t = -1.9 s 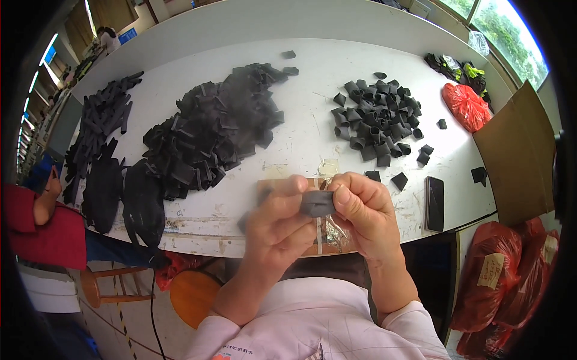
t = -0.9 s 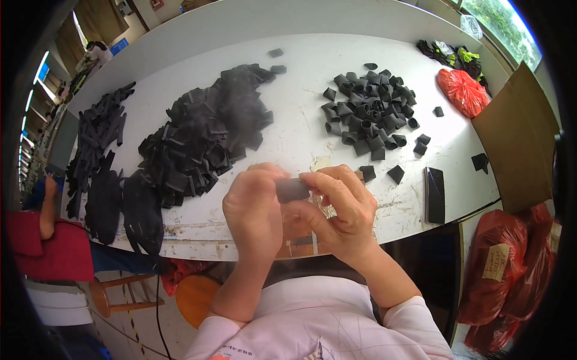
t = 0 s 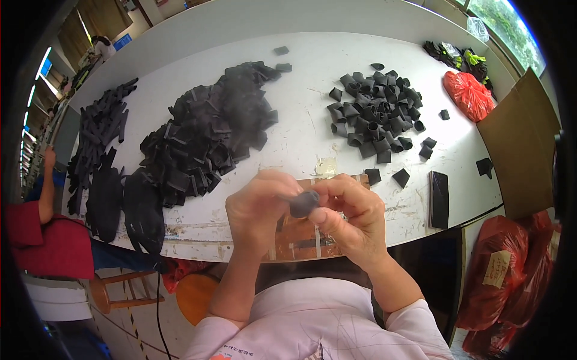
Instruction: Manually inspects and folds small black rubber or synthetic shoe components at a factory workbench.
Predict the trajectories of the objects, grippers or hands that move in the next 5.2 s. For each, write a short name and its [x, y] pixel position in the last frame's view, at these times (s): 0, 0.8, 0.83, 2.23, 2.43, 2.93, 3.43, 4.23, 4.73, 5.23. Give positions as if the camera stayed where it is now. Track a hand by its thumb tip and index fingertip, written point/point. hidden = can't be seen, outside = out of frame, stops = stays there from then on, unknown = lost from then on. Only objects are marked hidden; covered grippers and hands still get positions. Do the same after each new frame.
small black fabric sleeve: hidden hidden hidden [268, 212] [291, 245] [304, 263] [297, 242] [301, 242] [307, 203] [294, 192]
left hand: [288, 197]/[293, 194] [294, 200]/[298, 191] [295, 200]/[299, 191] [261, 210]/[254, 207] [285, 251]/[278, 238] [292, 256]/[295, 255] [290, 245]/[289, 244] [289, 240]/[288, 231] [291, 193]/[298, 178] [278, 186]/[285, 184]
right hand: [312, 215]/[320, 200] [308, 208]/[316, 200] [308, 208]/[317, 200] [280, 239]/[288, 221] [295, 233]/[297, 232] [305, 249]/[305, 251] [300, 242]/[307, 232] [312, 240]/[312, 245] [315, 180]/[312, 198] [296, 212]/[310, 189]

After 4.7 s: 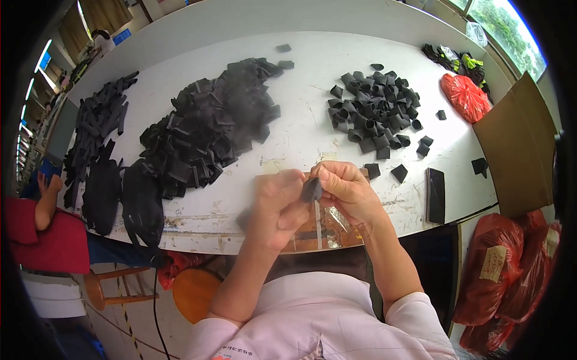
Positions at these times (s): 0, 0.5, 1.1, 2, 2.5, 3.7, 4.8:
small black fabric sleeve: [311, 190] [300, 177] [301, 178] hidden hidden hidden hidden
small black fabric sleeve: hidden hidden hidden hidden hidden [313, 196] [301, 175]
left hand: [295, 180]/[303, 166] [285, 170]/[292, 169] [304, 183]/[304, 176] [260, 222]/[259, 218] [256, 215]/[255, 211] [287, 188]/[298, 175] [294, 179]/[297, 170]
right hand: [320, 168]/[316, 185] [302, 198]/[315, 175] [314, 189]/[320, 185] [310, 223]/[309, 232] [291, 235]/[295, 240] [326, 171]/[325, 195] [308, 196]/[320, 170]

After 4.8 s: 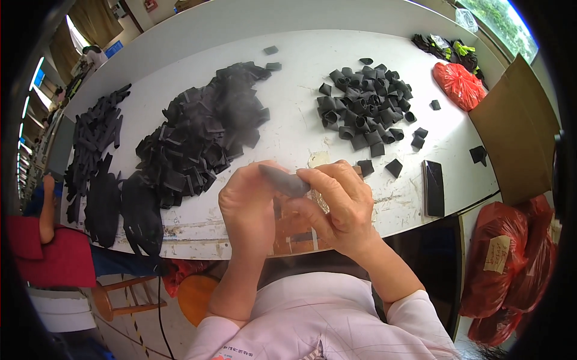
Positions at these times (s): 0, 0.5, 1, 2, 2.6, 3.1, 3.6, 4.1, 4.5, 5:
small black fabric sleeve: hidden hidden hidden [277, 217] [277, 225] [271, 226] [288, 230] [299, 195] [305, 190] [289, 190]
left hand: [278, 185]/[281, 175] [277, 184]/[279, 174] [280, 187]/[277, 186] [273, 234]/[273, 231] [265, 228]/[267, 223] [269, 228]/[264, 225] [279, 229]/[276, 220] [283, 183]/[287, 178] [302, 186]/[303, 169] [268, 191]/[274, 182]
right hand: [295, 201]/[304, 174] [303, 195]/[307, 182] [301, 199]/[299, 184] [289, 213]/[279, 222] [285, 221]/[278, 225] [271, 232]/[272, 220] [299, 225]/[296, 227] [305, 169]/[310, 196] [297, 204]/[313, 171] [297, 196]/[305, 192]

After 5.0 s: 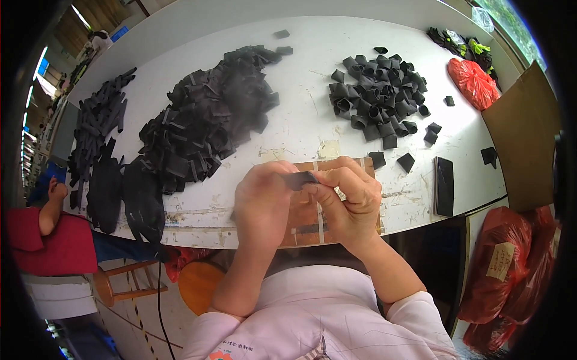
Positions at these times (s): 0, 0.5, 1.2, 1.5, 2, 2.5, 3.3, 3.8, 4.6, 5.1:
small black fabric sleeve: [298, 180] [372, 88] hidden hidden hidden hidden hidden hidden hidden hidden
small black fabric sleeve: hidden hidden [303, 217] [305, 219] [300, 211] [306, 190] [294, 172] [299, 178] [301, 181] hidden
left hand: [276, 180]/[283, 171] [281, 178]/[275, 175] [292, 222]/[296, 204] [295, 220]/[299, 216] [290, 213]/[288, 203] [282, 177]/[290, 166] [263, 169]/[275, 165] [282, 179]/[284, 170] [304, 178]/[300, 175] [245, 213]/[240, 207]
right hand: [306, 187]/[315, 183] [377, 121]/[362, 136] [315, 208]/[309, 215] [314, 210]/[310, 217] [307, 213]/[310, 204] [319, 165]/[321, 190] [307, 186]/[318, 171] [316, 182]/[321, 178] [317, 186]/[316, 174] [327, 208]/[321, 208]

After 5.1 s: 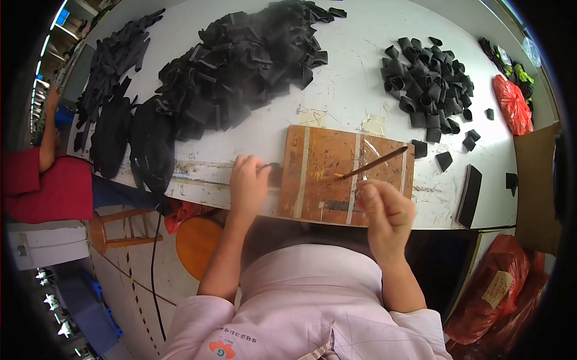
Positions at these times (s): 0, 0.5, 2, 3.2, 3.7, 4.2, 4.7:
small black fabric sleeve: [271, 175] [341, 190] [383, 174] [371, 154] [397, 142] hidden hidden
left hand: [267, 173]/[262, 166] [315, 186]/[321, 173] [352, 158]/[358, 143] [340, 150]/[348, 140] [343, 140]/[344, 138] [273, 85]/[267, 78] [263, 82]/[262, 78]
right hand: [372, 188]/[364, 186] [344, 189]/[334, 187] [397, 140]/[390, 166] [367, 168]/[379, 156] [418, 138]/[415, 143] [376, 149]/[380, 144] [375, 151]/[375, 150]

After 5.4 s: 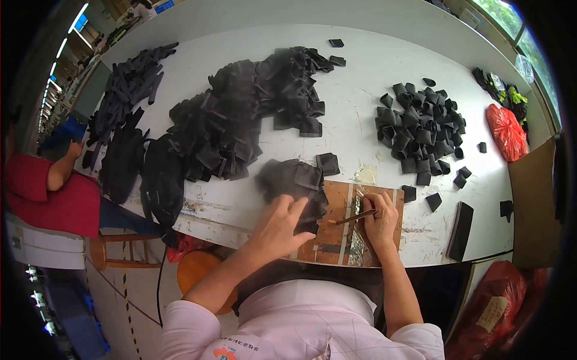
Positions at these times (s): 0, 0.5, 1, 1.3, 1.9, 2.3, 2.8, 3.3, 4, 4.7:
handful of black fabric sleeves: [293, 187] [296, 200] [289, 195] stops
small black fabric sleeve: hidden hidden hidden [327, 233] [330, 241] [328, 227] [330, 228] [347, 238] [357, 212] [346, 210]
left hand: [304, 225]/[304, 201] [310, 180]/[313, 176] [305, 186]/[302, 188] [322, 234]/[320, 232] [324, 234]/[326, 235] [326, 236]/[324, 237] [322, 228]/[319, 226] [334, 231]/[336, 225] [361, 203]/[361, 186] [327, 193]/[330, 186]
right hand: [368, 200]/[369, 199] [366, 219]/[367, 218] [335, 243]/[338, 233] [321, 245]/[332, 232] [336, 238]/[335, 233] [336, 239]/[336, 230] [338, 233]/[340, 225] [361, 227]/[354, 237] [369, 207]/[373, 192] [361, 215]/[371, 206]

